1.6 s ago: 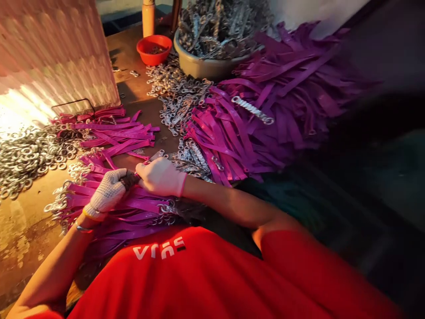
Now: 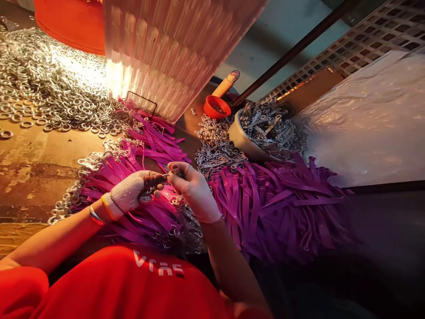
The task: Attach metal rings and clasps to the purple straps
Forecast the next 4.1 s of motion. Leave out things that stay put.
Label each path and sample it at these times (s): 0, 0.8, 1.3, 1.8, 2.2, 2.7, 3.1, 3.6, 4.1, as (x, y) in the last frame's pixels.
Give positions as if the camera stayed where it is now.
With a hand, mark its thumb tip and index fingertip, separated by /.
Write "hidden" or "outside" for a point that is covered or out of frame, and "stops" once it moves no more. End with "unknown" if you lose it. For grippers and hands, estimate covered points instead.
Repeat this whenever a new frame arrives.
silver patterned metal clasp: (171, 177) (174, 184) (201, 183) (204, 192) (207, 186) (180, 187) (174, 186) hidden hidden
purple strap: hidden hidden hidden (187, 157) (172, 167) (165, 170) (160, 167) (158, 165) (158, 171)
handful of metal rings: (146, 196) hidden hidden hidden hidden hidden hidden hidden (122, 168)
left hand: (164, 180)/(165, 182) (169, 185)/(160, 192) (187, 175)/(183, 182) (185, 166)/(186, 164) (183, 161)/(176, 165) (176, 186)/(162, 192) (168, 187)/(159, 191) (157, 188)/(154, 191) (137, 157)/(144, 155)
right hand: (169, 175)/(168, 167) (172, 187)/(170, 184) (194, 184)/(187, 187) (195, 194)/(188, 188) (196, 185)/(188, 178) (173, 186)/(168, 181) (169, 191)/(169, 177) (163, 192)/(164, 190) (210, 192)/(205, 191)

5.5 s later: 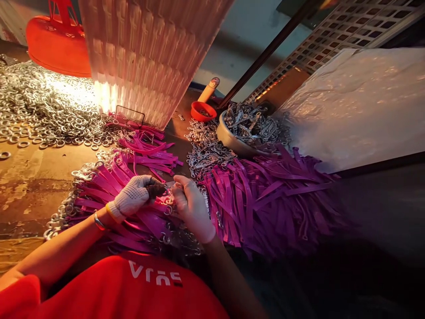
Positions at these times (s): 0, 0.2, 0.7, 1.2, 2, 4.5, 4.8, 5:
purple strap: hidden hidden hidden (169, 143) (152, 173) (154, 196) stops
silver patterned metal clasp: (171, 186) (170, 187) (166, 186) (169, 184) (155, 190) hidden hidden hidden
silver patterned metal clasp: hidden hidden hidden hidden hidden (209, 197) (209, 203) (192, 201)
left hand: (169, 187)/(161, 193) (169, 187)/(158, 198) (165, 188)/(158, 199) (174, 140)/(170, 140) (155, 189)/(145, 199) (128, 185)/(129, 186) (129, 178)/(134, 174) (132, 168)/(140, 171)
right hand: (175, 188)/(173, 178) (171, 190)/(169, 177) (166, 191)/(165, 195) (168, 186)/(163, 185) (157, 194)/(152, 184) (210, 217)/(207, 212) (216, 216)/(212, 211) (202, 207)/(197, 201)

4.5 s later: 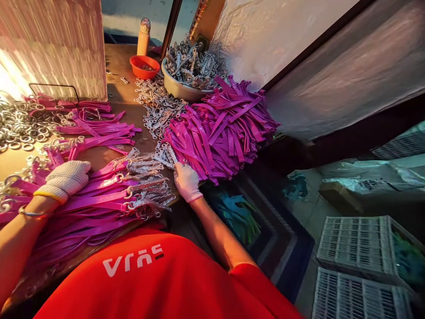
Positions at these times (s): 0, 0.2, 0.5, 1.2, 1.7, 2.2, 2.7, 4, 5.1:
purple strap: hidden hidden hidden hidden hidden hidden hidden (109, 146) (58, 157)
silver patterned metal clasp: (172, 155) (174, 159) (158, 164) (128, 173) (114, 172) (110, 177) (109, 174) (114, 156) (104, 175)
handful of metal rings: hidden hidden (71, 177) (96, 208) hidden hidden hidden hidden hidden
left hand: (87, 177)/(88, 178) (83, 169)/(88, 164) (76, 157)/(86, 157) (107, 182)/(114, 193) (104, 181)/(106, 187) (106, 178)/(105, 189) (107, 170)/(100, 180) (118, 134)/(113, 142) (102, 176)/(98, 189)
right hand: (178, 171)/(176, 168) (181, 167)/(178, 165) (168, 165)/(162, 163) (133, 172)/(127, 172) (118, 178)/(109, 168) (106, 180)/(119, 187) (107, 177)/(118, 181) (115, 157)/(117, 157) (106, 183)/(99, 164)

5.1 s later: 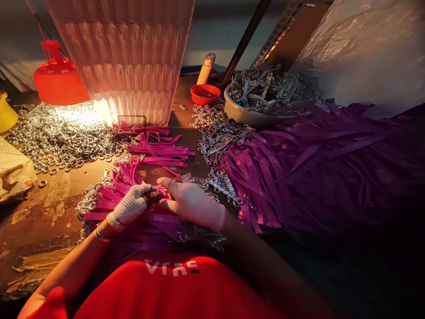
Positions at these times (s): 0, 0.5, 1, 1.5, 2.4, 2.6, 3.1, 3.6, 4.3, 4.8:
purple strap: (133, 170) (137, 172) (135, 183) hidden hidden hidden hidden hidden hidden hidden
silver patterned metal clasp: (161, 191) (162, 191) (188, 190) hidden hidden hidden hidden hidden hidden hidden
silver patterned metal clasp: hidden hidden hidden (212, 182) (159, 201) (165, 204) (165, 203) (169, 216) (157, 189) (161, 183)
right hand: (164, 199)/(160, 180) (164, 200)/(165, 196) (184, 201)/(190, 199) (212, 186)/(210, 182) (163, 207)/(154, 197) (166, 203)/(163, 190) (169, 205)/(165, 192) (168, 221)/(176, 222) (157, 193)/(159, 196) (161, 184)/(166, 190)

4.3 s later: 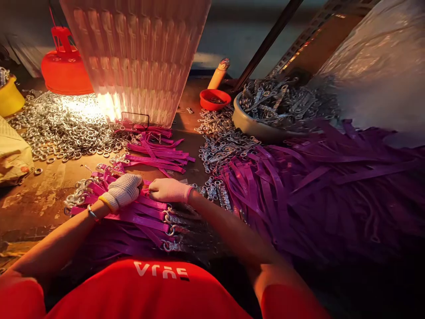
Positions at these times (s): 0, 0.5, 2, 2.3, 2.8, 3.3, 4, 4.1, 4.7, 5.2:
purple strap: (145, 187) (148, 184) (165, 178) (156, 188) (136, 179) (135, 178) (144, 181) (138, 177) (145, 173) hidden
silver patterned metal clasp: (150, 190) (155, 185) (176, 181) (160, 187) (158, 192) (157, 192) (155, 193) (162, 192) (185, 180) hidden
handful of metal rings: hidden hidden hidden hidden hidden hidden hidden hidden (139, 197) (136, 207)
left hand: (136, 187)/(140, 190) (143, 180)/(144, 182) (166, 176)/(162, 183) (158, 184)/(148, 195) (152, 198)/(147, 205) (153, 196)/(151, 202) (134, 191)/(137, 193) unknown
right hand: (149, 194)/(152, 197) (154, 186)/(158, 192) (178, 183)/(171, 176) (161, 191)/(157, 183) (160, 193)/(158, 188) (157, 196)/(155, 184) (151, 197)/(157, 192) (153, 197)/(162, 193) (226, 186)/(224, 184) (220, 193)/(221, 191)

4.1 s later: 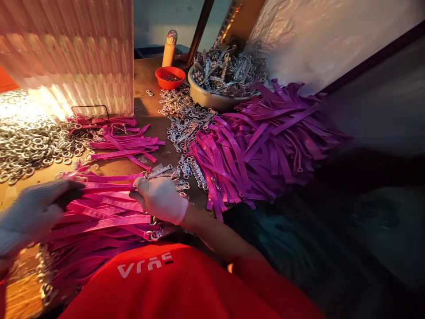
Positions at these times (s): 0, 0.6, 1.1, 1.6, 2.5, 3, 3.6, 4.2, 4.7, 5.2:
purple strap: (106, 182) (114, 175) hidden hidden hidden hidden hidden hidden hidden hidden
purple strap: hidden hidden hidden hidden (133, 153) (155, 146) (127, 179) (105, 182) (115, 183) (115, 178)
silver patterned metal clasp: (136, 189) (157, 170) hidden hidden hidden hidden hidden hidden hidden hidden
silver patterned metal clasp: hidden hidden (190, 170) (138, 192) (145, 180) (155, 180) (132, 181) (136, 195) (133, 200) (160, 173)
handful of metal rings: hidden (113, 202) (112, 214) hidden hidden hidden hidden hidden hidden hidden
right hand: (129, 197)/(138, 189) (196, 164)/(194, 162) (193, 171)/(193, 169) (133, 198)/(129, 192) (144, 186)/(141, 182) (162, 180)/(155, 175) (136, 183)/(130, 178) (133, 208)/(130, 192) (126, 211)/(137, 201) (192, 166)/(192, 165)

